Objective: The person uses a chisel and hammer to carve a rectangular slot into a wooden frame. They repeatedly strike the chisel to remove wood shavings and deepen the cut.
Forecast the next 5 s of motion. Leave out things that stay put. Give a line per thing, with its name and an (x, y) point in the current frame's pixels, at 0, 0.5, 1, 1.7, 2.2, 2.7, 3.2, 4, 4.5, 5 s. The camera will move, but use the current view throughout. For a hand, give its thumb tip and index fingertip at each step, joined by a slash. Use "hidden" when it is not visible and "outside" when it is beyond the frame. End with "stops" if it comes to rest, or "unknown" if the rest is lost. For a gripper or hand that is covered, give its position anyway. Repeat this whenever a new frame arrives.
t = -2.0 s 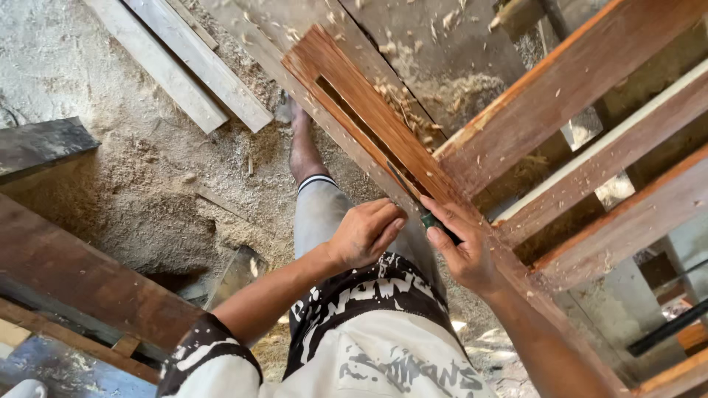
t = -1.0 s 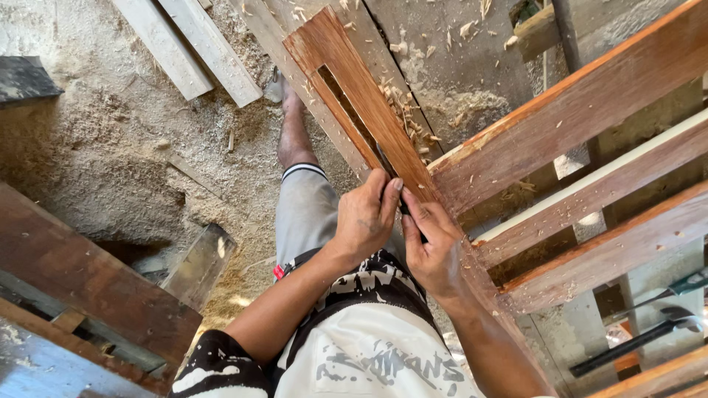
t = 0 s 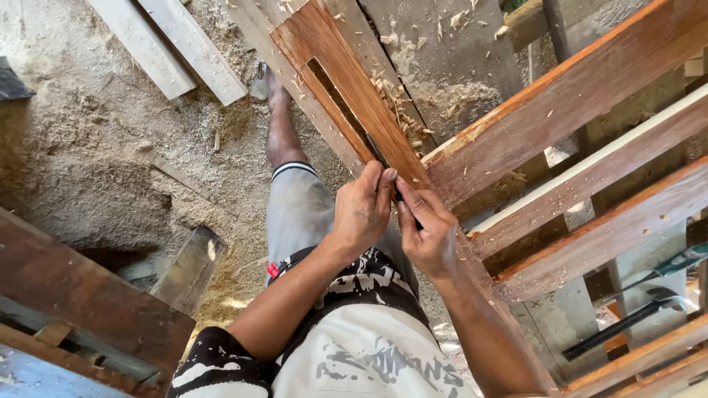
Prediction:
narrow chisel with green and black handle: (395, 192) (384, 169) (397, 175) (391, 182) (383, 174) (393, 183) (388, 176) (389, 162) (389, 155) (380, 163)
left hand: (392, 171)/(380, 186) (379, 146)/(380, 169) (395, 162)/(382, 173) (388, 161)/(377, 177) (375, 147)/(374, 170) (393, 163)/(382, 179) (381, 147)/(378, 168) (381, 141)/(391, 164) (382, 150)/(395, 170) (373, 150)/(381, 166)
right hand: (402, 203)/(401, 181) (395, 178)/(389, 152) (404, 192)/(402, 167) (401, 194)/(398, 169) (397, 182)/(387, 155) (405, 196)/(402, 171) (397, 185)/(390, 160) (395, 163)/(388, 139) (407, 160)/(397, 139) (392, 182)/(386, 151)

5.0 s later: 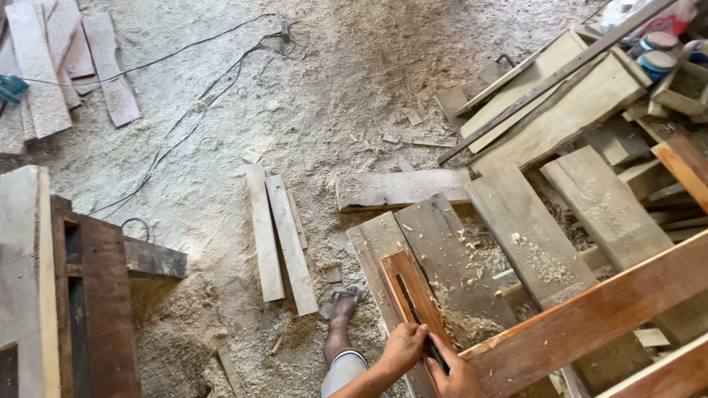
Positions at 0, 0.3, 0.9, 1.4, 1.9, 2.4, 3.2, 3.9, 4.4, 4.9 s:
narrow chisel with green and black handle: (426, 341) (429, 351) (428, 336) (445, 330) (445, 335) (438, 320) (438, 327) (428, 300) (435, 319) (430, 308)
left hand: (424, 326)/(426, 344) (427, 334)/(424, 347) (431, 315)/(431, 331) (442, 316)/(438, 330) (444, 317)/(435, 329) (437, 306)/(437, 323) (439, 309)/(434, 325) (429, 287)/(436, 305) (433, 305)/(436, 322) (430, 296)/(437, 314)
right hand: (432, 360)/(431, 336) (437, 366)/(436, 343) (437, 344)/(438, 317) (447, 339)/(448, 318) (450, 340)/(451, 319) (442, 329)/(442, 310) (442, 333)/(442, 312) (437, 306)/(435, 294) (438, 324)/(439, 309) (434, 311)/(430, 299)

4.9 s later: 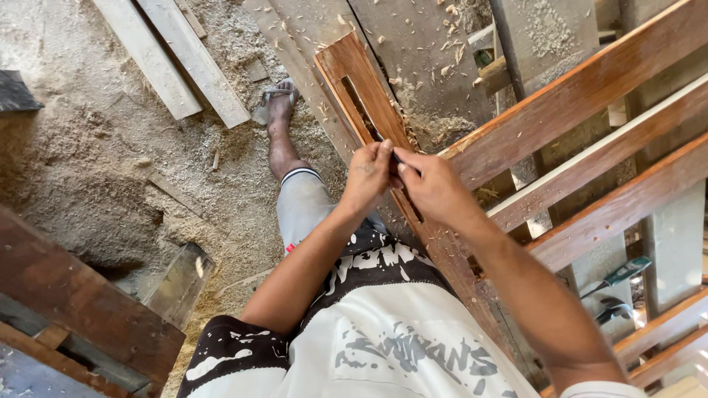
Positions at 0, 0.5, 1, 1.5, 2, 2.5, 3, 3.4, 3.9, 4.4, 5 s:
narrow chisel with green and black handle: (393, 158) (398, 173) (387, 160) (399, 185) (399, 180) (396, 176) (399, 180) (390, 167) (399, 180) (390, 168) (401, 181)
left hand: (390, 141)/(400, 160) (394, 156)/(395, 174) (384, 148)/(395, 166) (397, 163)/(390, 181) (398, 159)/(390, 177) (392, 152)/(396, 169) (397, 158)/(392, 174) (386, 150)/(396, 172) (396, 159)/(397, 176) (388, 151)/(397, 173) (399, 163)/(394, 179)
right hand: (400, 167)/(392, 150) (405, 185)/(400, 162) (402, 170)/(392, 155) (410, 193)/(406, 171) (409, 191)/(405, 168) (404, 177)/(398, 153) (407, 188)/(404, 165) (397, 176)/(393, 155) (408, 185)/(405, 162) (400, 176)/(396, 157) (409, 191)/(405, 169)

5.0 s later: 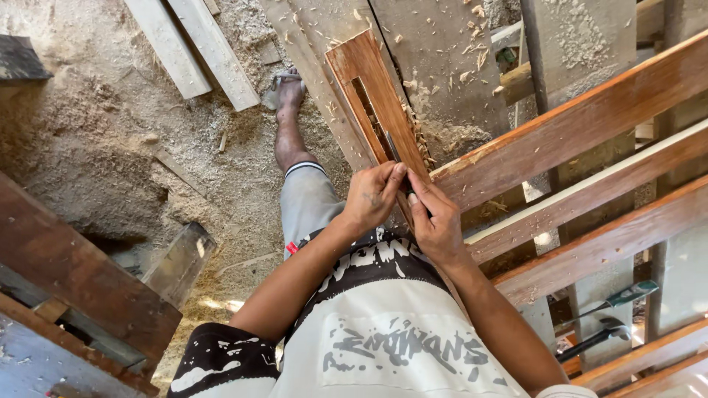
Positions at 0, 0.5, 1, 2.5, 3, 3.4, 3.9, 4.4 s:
narrow chisel with green and black handle: (405, 184) (401, 182) (394, 180) (433, 173) (465, 228) (452, 218) (449, 228) (457, 246)
left hand: (403, 165)/(397, 180) (400, 160)/(400, 179) (393, 155)/(398, 178) (399, 192)/(393, 201) (389, 149)/(400, 151) (431, 242)/(457, 205) (429, 259)/(451, 208) (428, 280)/(463, 227)
right hand: (412, 196)/(410, 171) (409, 192)/(408, 167) (401, 185)/(400, 161) (447, 195)/(436, 171) (469, 249)/(473, 218) (452, 231)/(453, 210) (460, 243)/(457, 217) (458, 258)/(461, 245)

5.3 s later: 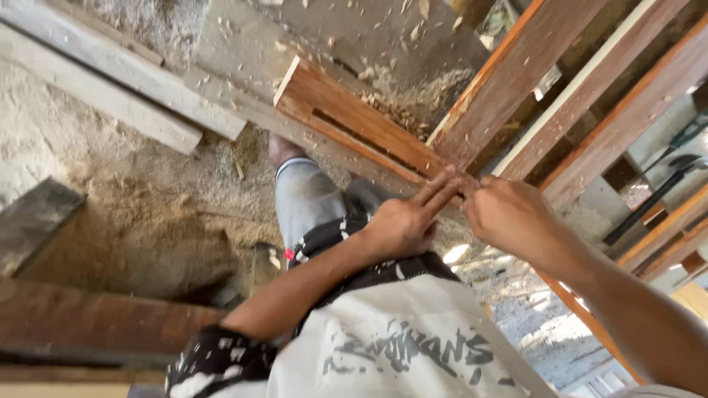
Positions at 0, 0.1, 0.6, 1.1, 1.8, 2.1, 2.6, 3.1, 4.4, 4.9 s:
narrow chisel with green and black handle: (460, 192) (466, 208) (467, 214) (479, 175) (438, 158) (393, 162) (378, 137) (370, 107) (417, 159) (373, 124)
left hand: (430, 233)/(445, 185) (410, 213)/(419, 178) (400, 220)/(404, 197) (382, 172)/(347, 129) (237, 64)/(244, 63) outside/(246, 2) (252, 11)/(261, 19) (268, 31)/(266, 30) (269, 27)/(261, 29) (274, 38)/(267, 31)
right hand: (467, 210)/(475, 211) (484, 218)/(482, 207) (483, 215)/(474, 197) (469, 168)/(450, 154) (448, 184)/(440, 162) (392, 183)/(388, 150) (379, 159)/(380, 126) (366, 115)/(357, 99) (423, 184)/(426, 165) (388, 157)/(371, 121)

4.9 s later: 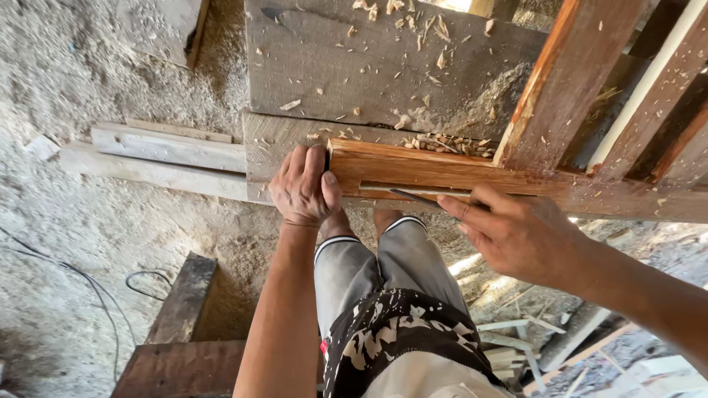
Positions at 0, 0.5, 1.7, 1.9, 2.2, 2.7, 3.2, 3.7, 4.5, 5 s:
narrow chisel with green and black handle: (442, 206) (426, 198) (452, 202) (455, 201) (447, 196) (409, 189) (442, 200) (443, 183) (438, 174) (438, 184)
left hand: (333, 167)/(324, 154) (334, 168)/(325, 152) (334, 166)/(325, 152) (333, 164)/(324, 149) (331, 158)/(323, 141) (330, 159)/(320, 147) (332, 161)/(322, 144) (355, 157)/(349, 139) (366, 137)/(358, 127) (368, 139)/(363, 128)
right hand: (467, 234)/(439, 204) (456, 233)/(428, 200) (475, 232)/(448, 203) (483, 228)/(450, 198) (464, 226)/(427, 194) (423, 206)/(423, 206) (458, 227)/(437, 201) (452, 208)/(446, 197) (452, 191)/(462, 192) (441, 222)/(443, 215)

